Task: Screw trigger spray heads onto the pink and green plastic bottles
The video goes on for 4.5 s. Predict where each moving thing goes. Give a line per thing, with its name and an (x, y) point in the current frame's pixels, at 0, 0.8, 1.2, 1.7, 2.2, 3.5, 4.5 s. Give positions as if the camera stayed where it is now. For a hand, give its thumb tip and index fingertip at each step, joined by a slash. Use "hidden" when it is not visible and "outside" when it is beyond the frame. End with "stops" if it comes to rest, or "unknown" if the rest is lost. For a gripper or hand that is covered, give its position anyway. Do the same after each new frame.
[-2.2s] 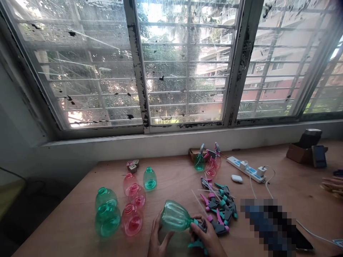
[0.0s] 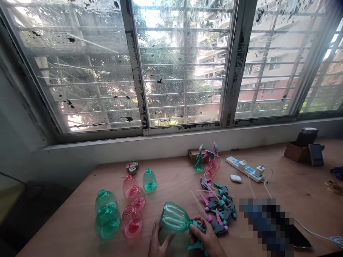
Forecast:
left hand: (171, 231)/(162, 218) (168, 227)/(161, 216) (171, 231)/(162, 216) (172, 231)/(162, 216) (172, 232)/(162, 213) (170, 230)/(161, 214) (166, 225)/(160, 216)
right hand: (191, 226)/(191, 223) (189, 229)/(191, 224) (190, 228)/(191, 224) (190, 228)/(190, 224) (190, 227)/(190, 224) (189, 229)/(191, 224) (188, 234)/(189, 225)

